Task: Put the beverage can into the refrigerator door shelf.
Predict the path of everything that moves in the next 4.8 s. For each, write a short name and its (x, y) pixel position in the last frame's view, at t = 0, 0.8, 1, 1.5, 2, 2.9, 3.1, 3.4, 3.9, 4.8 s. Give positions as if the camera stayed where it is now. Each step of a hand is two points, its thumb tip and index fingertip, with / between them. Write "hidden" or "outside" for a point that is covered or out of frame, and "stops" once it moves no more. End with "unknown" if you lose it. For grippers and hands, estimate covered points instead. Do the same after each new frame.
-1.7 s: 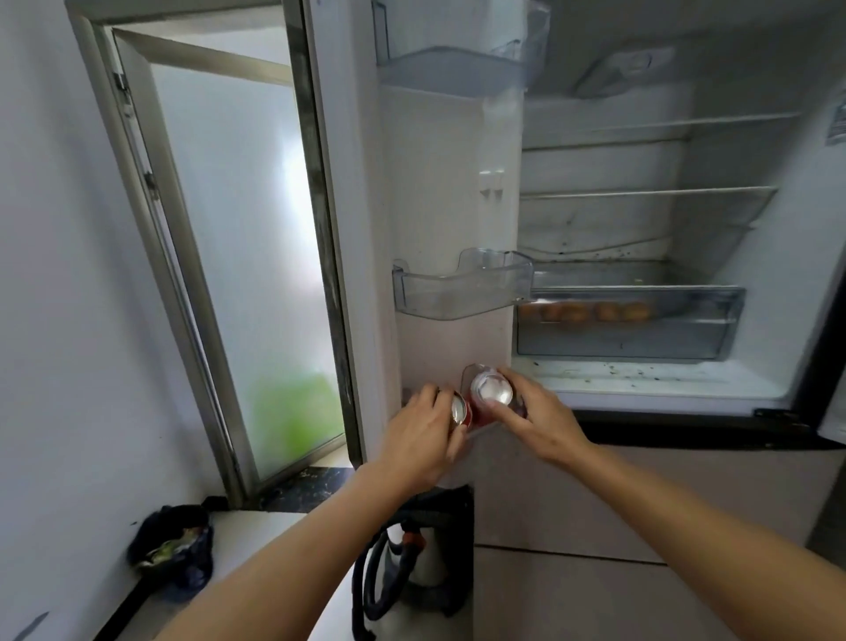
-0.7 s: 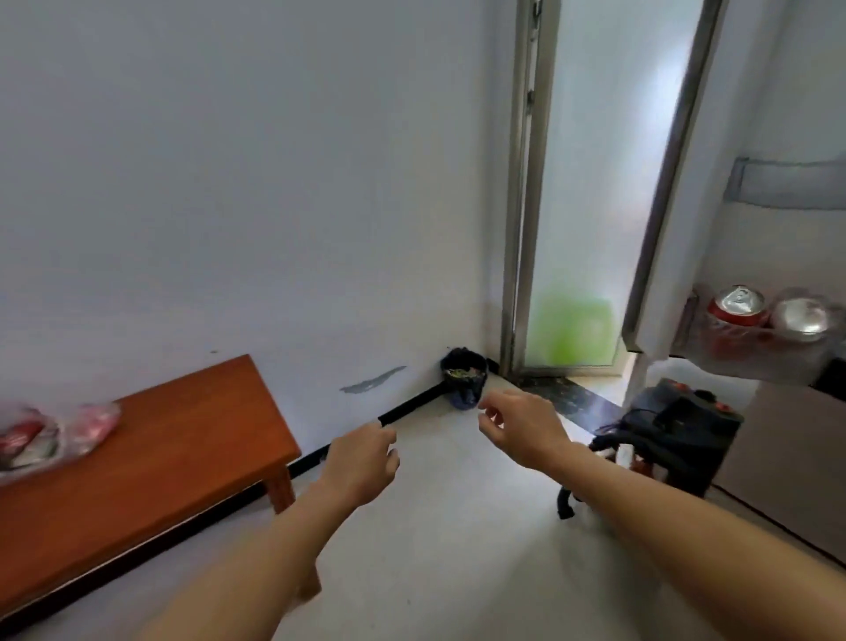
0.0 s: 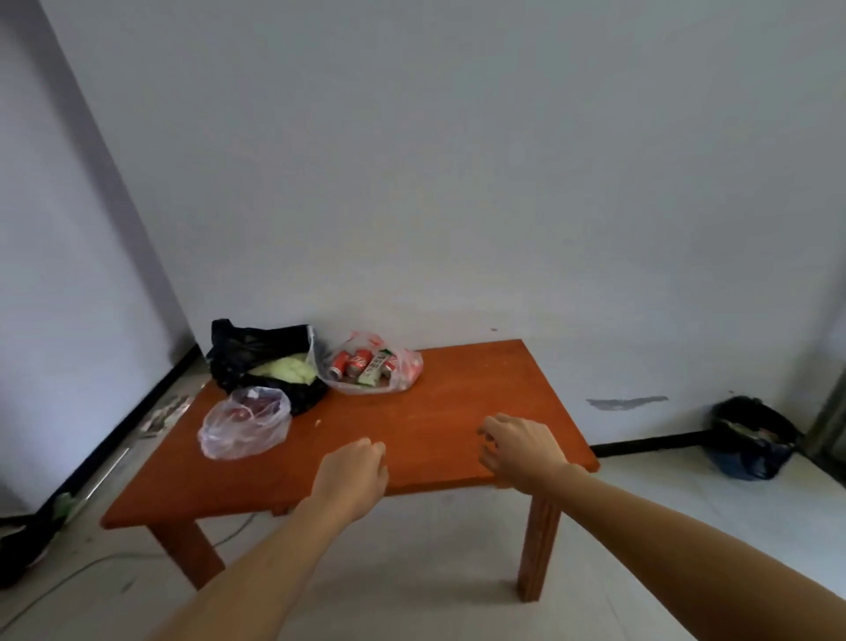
red cola can: (390, 365) (390, 365) (390, 365) (390, 365) (390, 365) (392, 364) (395, 359) (398, 362) (393, 358) (422, 343)
red cola can: (410, 365) (410, 365) (410, 365) (410, 365) (406, 370) (403, 377) (409, 363) (418, 373) (418, 370) (472, 363)
left hand: (389, 457)/(385, 457) (342, 359)/(342, 361) (344, 351)/(344, 353) (372, 342)/(379, 336) (392, 355)/(397, 349) (386, 361)/(396, 349) (393, 364)/(396, 349) (403, 370)/(394, 346) (392, 371)/(399, 348) (427, 354)/(437, 338)
right hand: (477, 440)/(477, 429) (389, 352)/(389, 347) (379, 353)/(377, 352) (388, 377)/(386, 374) (402, 361)/(412, 367) (404, 384)/(401, 364) (406, 368)/(407, 349) (419, 377)/(424, 361) (418, 374)/(424, 357) (460, 375)/(481, 348)

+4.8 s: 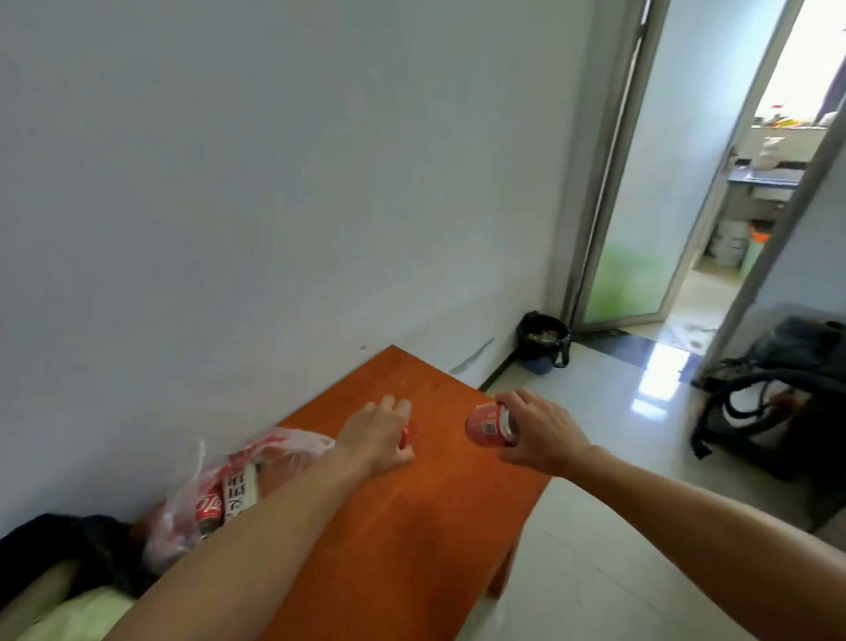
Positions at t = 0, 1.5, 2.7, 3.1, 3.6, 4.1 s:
red cola can: (399, 434) outside outside outside outside outside
red cola can: (490, 424) outside outside outside outside outside
left hand: (414, 447)/(408, 410) outside outside outside outside outside
right hand: (495, 453)/(493, 397) outside outside outside outside outside

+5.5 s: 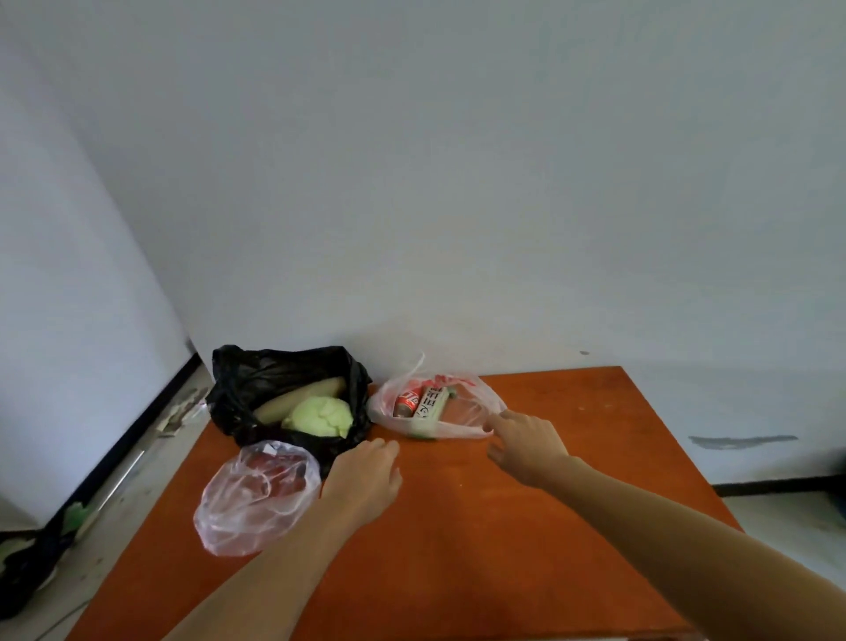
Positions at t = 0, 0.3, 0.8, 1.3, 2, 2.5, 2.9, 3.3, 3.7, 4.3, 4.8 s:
red cola can: hidden hidden hidden (383, 388) (383, 388) (403, 394) (408, 401) (408, 373) (425, 360) (795, 534) hidden
red cola can: (408, 399) (408, 399) (408, 399) (399, 392) (422, 382) (443, 370) (447, 377) (449, 371) (481, 369) outside hidden
left hand: (401, 459)/(394, 453) (395, 401)/(397, 392) (383, 386)/(397, 367) (361, 408)/(367, 391) (388, 398)/(383, 392) (390, 396)/(405, 389) (395, 410)/(414, 400) (417, 385)/(406, 371) (430, 375)/(431, 346) (790, 573)/(812, 509) unknown
right hand: (487, 437)/(482, 422) (453, 406)/(451, 402) (434, 390)/(429, 381) (407, 410)/(389, 395) (423, 393)/(421, 366) (434, 376)/(454, 362) (443, 386)/(453, 364) (443, 377)/(452, 361) (469, 377)/(489, 352) outside unknown

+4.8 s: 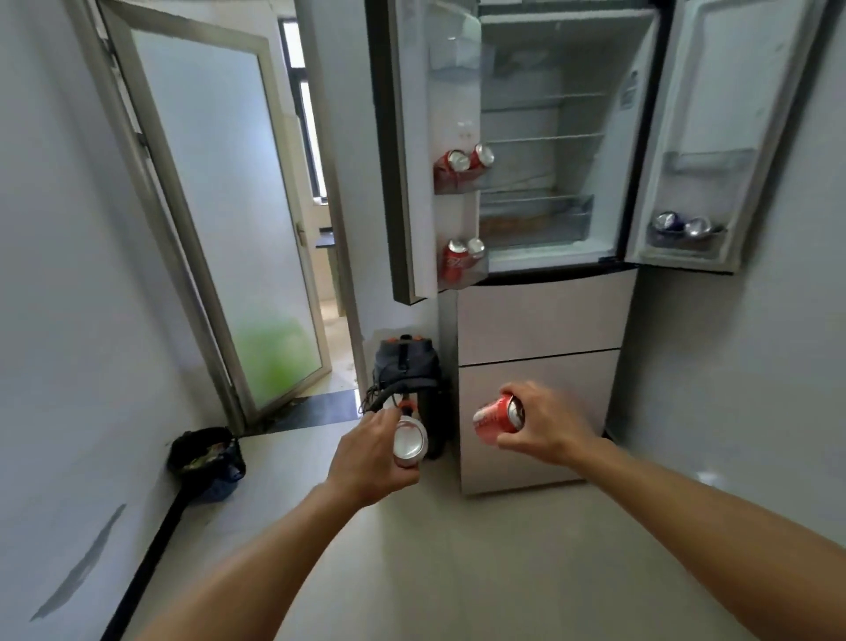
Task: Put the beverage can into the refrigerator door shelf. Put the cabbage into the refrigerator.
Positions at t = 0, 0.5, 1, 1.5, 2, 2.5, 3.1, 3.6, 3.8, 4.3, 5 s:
red cola can: (407, 440) (515, 302) (619, 202) (679, 134) (691, 145) stops
red cola can: (498, 418) (581, 301) (694, 193) (736, 126) (731, 144) stops
left hand: (420, 466)/(405, 423) (527, 315)/(517, 291) (632, 211)/(620, 191) (692, 141)/(677, 118) (698, 142)/(694, 120) (671, 156)/(672, 142) (572, 260)/(568, 258) (460, 386)/(450, 384) (394, 511)/(376, 506) outside unknown
right hand: (491, 442)/(499, 392) (574, 313)/(586, 280) (684, 205)/(703, 175) (723, 135)/(748, 105) (718, 140)/(742, 120) (724, 140)/(737, 124) (609, 242)/(605, 238) (486, 346)/(473, 341) (412, 435)/(395, 428) outside unknown

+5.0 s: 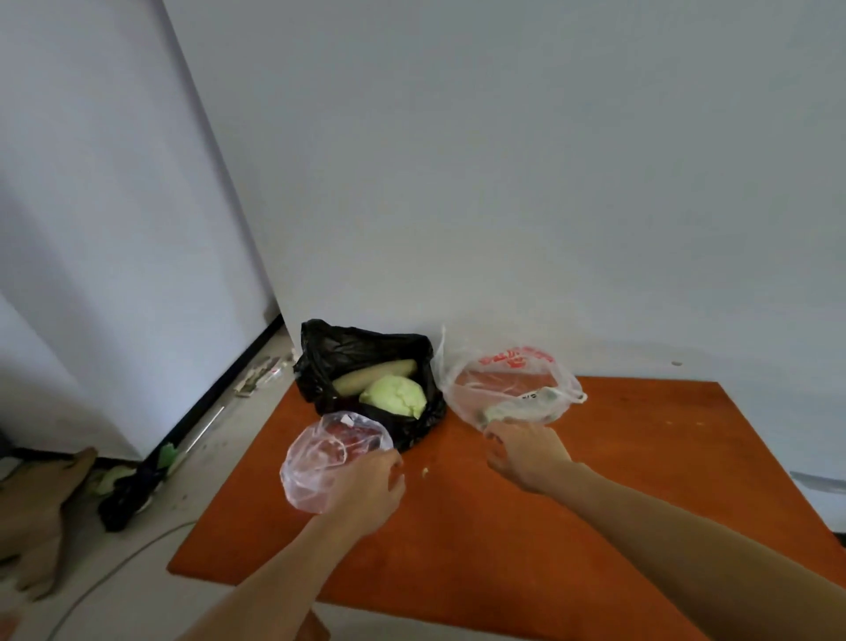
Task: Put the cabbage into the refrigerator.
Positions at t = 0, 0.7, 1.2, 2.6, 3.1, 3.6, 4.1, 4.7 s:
pale green cabbage: (394, 397) (394, 397) (396, 403) (462, 428) outside hidden hidden hidden
left hand: (403, 468)/(404, 461) (351, 412)/(355, 402) (356, 408)/(360, 403) (462, 377)/(476, 406) outside unknown
right hand: (485, 447)/(483, 430) (366, 370)/(379, 359) (389, 386)/(398, 377) (473, 404)/(504, 410) outside unknown

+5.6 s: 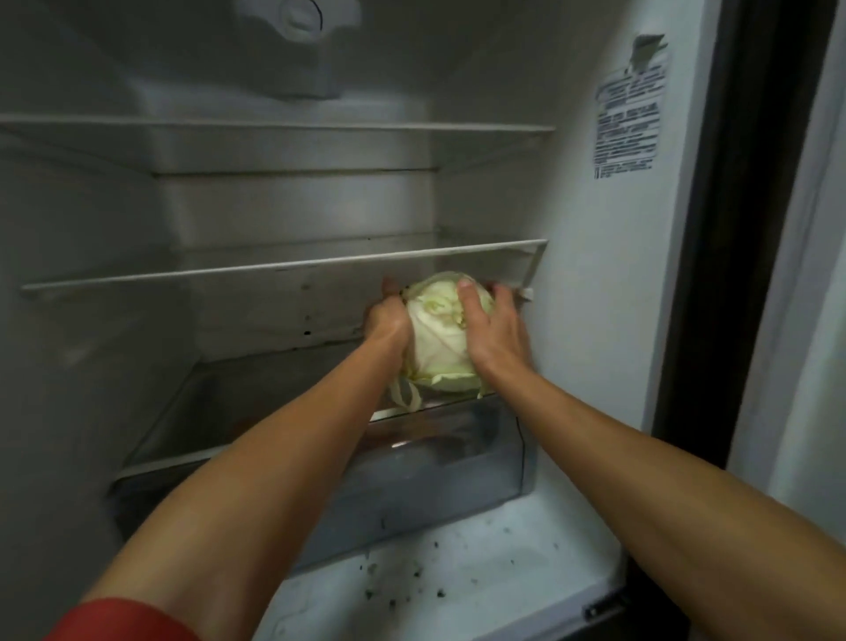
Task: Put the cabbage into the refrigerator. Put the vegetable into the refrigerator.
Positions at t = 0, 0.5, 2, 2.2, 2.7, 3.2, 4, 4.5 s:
pale green cabbage: (444, 333) (436, 324) (409, 298) (416, 300) (416, 300) (416, 300) hidden hidden
left hand: (387, 275)/(412, 309) (395, 290)/(411, 300) (382, 323)/(371, 318) (383, 344)/(375, 333) (306, 497)/(290, 480) unknown
right hand: (465, 280)/(487, 283) (440, 250)/(459, 275) (440, 312)/(446, 288) (448, 345)/(455, 327) (392, 473)/(381, 435) unknown

